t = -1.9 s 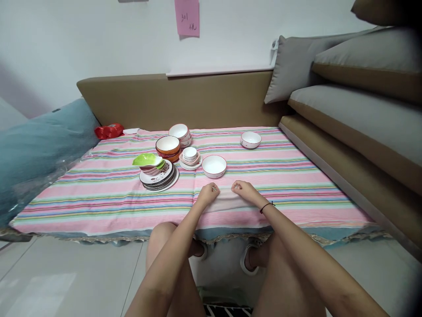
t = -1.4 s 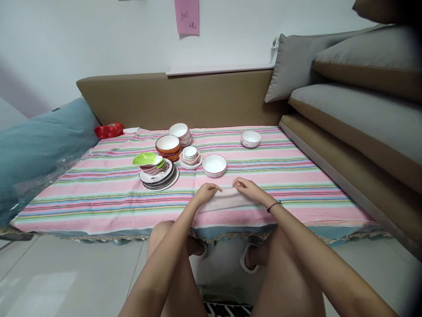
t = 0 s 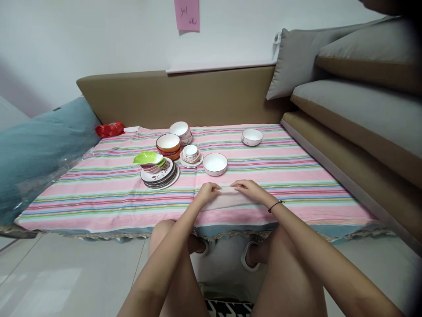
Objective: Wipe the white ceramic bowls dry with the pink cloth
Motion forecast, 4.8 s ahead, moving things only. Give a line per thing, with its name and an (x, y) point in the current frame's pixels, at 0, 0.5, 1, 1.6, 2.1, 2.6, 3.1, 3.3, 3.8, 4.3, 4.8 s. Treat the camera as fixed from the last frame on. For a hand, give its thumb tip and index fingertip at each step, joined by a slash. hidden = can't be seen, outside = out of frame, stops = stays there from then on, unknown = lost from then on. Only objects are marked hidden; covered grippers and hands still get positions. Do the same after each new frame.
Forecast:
pale pink cloth: (227, 196) (233, 196) (230, 194) (212, 200) (212, 195) (211, 195) (223, 168) (224, 166) (222, 168) (225, 172) (239, 165)
left hand: (220, 193)/(222, 191) (227, 198)/(230, 190) (238, 203)/(237, 191) (205, 193)/(205, 192) (214, 208)/(217, 201) (224, 212)/(221, 197) (215, 157)/(219, 158) (217, 152)/(221, 160) (214, 155)/(218, 165) (220, 160)/(222, 162) (217, 176)/(217, 179)
right hand: (236, 188)/(230, 187) (252, 189)/(253, 191) (246, 189)/(245, 188) (216, 191)/(217, 186) (222, 199)/(228, 203) (219, 196)/(227, 196) (230, 148)/(230, 149) (228, 150)/(225, 153) (231, 156)/(232, 161) (222, 159)/(221, 164) (242, 159)/(243, 158)

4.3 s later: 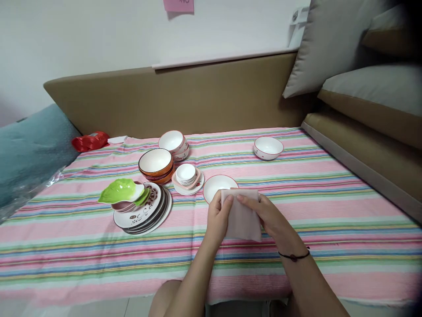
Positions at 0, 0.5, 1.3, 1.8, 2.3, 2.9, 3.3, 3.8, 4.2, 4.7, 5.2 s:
pale pink cloth: (241, 216) (257, 194) (237, 194) (236, 191) (234, 193) (226, 201) (232, 202) (247, 190) (252, 186) (248, 188) (238, 189)
white bowl with red rim and flowers: (219, 188) (220, 191) (224, 202) (225, 202) (220, 204) (216, 188) (218, 187) (222, 184) (225, 184) (234, 201) (228, 201)
left hand: (232, 195)/(235, 195) (226, 210)/(226, 214) (223, 197)/(224, 199) (225, 197)/(226, 201) (209, 187)/(225, 197) (204, 185)/(214, 184) (201, 189)/(204, 178) (202, 191)/(203, 180) (209, 193)/(208, 182) (218, 193)/(223, 192) (223, 204)/(233, 202)
right hand: (236, 196)/(233, 198) (262, 186)/(262, 182) (234, 204)/(224, 186) (234, 195)/(228, 180) (228, 205)/(220, 187) (224, 217)/(210, 202) (230, 223)/(215, 207) (244, 198)/(246, 176) (250, 191)/(249, 170) (250, 191)/(234, 181) (240, 192)/(227, 182)

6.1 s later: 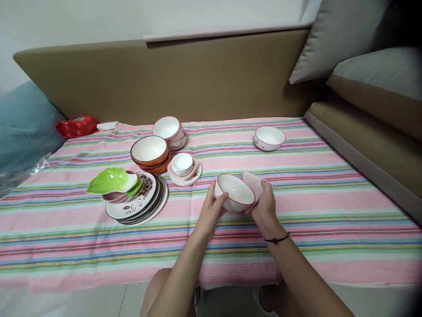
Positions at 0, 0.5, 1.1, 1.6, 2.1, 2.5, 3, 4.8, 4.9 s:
pale pink cloth: (254, 186) (255, 183) (249, 183) (237, 182) (241, 187) (236, 194) (242, 197) (234, 205) (227, 209)
white bowl with red rim and flowers: (234, 193) (227, 180) (224, 186) (225, 191) (228, 193) (221, 189) (226, 192) (225, 191) (221, 193)
left hand: (227, 191)/(217, 180) (220, 190)/(219, 179) (196, 178)/(217, 172) (205, 178)/(222, 177) (210, 180)/(225, 180) (201, 177)/(216, 175) (207, 178)/(221, 179) (204, 176)/(217, 175) (200, 176)/(211, 174)
right hand: (263, 179)/(252, 180) (267, 174)/(255, 168) (254, 179)/(243, 172) (237, 190)/(229, 180) (237, 196)/(227, 190) (234, 206)/(224, 202) (236, 200)/(230, 196) (238, 220)/(224, 202) (230, 227)/(215, 210)

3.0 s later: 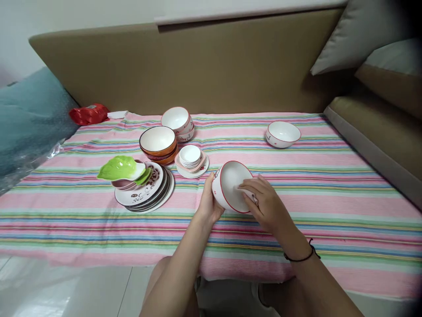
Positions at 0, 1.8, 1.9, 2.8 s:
pale pink cloth: (250, 193) (242, 200) (234, 204) (233, 206)
white bowl with red rim and flowers: (233, 187) (232, 186) (228, 187) (241, 196)
left hand: (214, 171)/(229, 173) (211, 169)/(225, 168) (207, 168)/(219, 167) (225, 176)/(232, 179)
right hand: (244, 196)/(237, 191) (245, 215)/(231, 196) (236, 222)/(222, 204) (230, 215)/(223, 219)

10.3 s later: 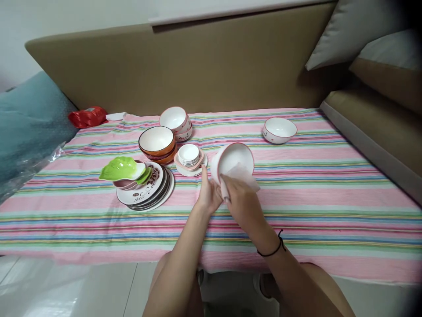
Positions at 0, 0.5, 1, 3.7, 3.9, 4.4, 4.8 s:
pale pink cloth: (237, 180) (225, 179) (228, 180) (226, 188) (223, 192) (228, 189) (228, 183)
white bowl with red rim and flowers: (233, 166) (219, 170) (222, 171) (225, 174) (220, 177) (241, 179) (220, 173)
left hand: (207, 166)/(229, 171) (200, 167)/(219, 167) (200, 166)/(219, 162) (206, 166)/(216, 164) (201, 163)/(211, 162) (221, 171)/(222, 177) (199, 164)/(215, 160)
right hand: (225, 188)/(218, 179) (219, 194)/(210, 181) (222, 195)/(213, 179) (218, 196)/(209, 186) (216, 202)/(206, 191) (222, 191)/(217, 183) (221, 198)/(208, 185)

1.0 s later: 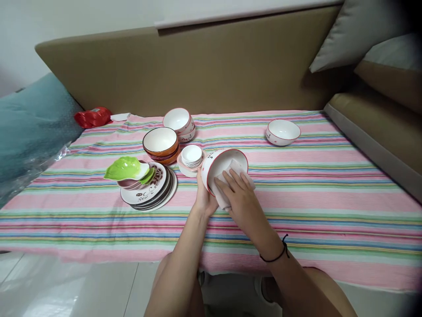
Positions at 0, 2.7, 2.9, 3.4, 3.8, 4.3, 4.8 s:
pale pink cloth: (231, 181) (229, 189) (225, 193) (231, 191) (230, 184) (235, 188) (235, 187)
white bowl with red rim and flowers: (224, 173) (228, 175) (222, 178) (244, 181) (223, 174) (251, 182) (227, 174)
left hand: (202, 167)/(222, 164) (208, 167)/(218, 165) (203, 164)/(214, 163) (224, 172)/(225, 179) (202, 165)/(217, 161) (225, 173)/(239, 176) (206, 166)/(224, 163)
right hand: (224, 196)/(215, 180) (221, 197)/(212, 187) (219, 203)/(208, 192) (224, 192)/(219, 184) (223, 199)/(210, 186) (225, 189)/(225, 180) (227, 201)/(214, 189)

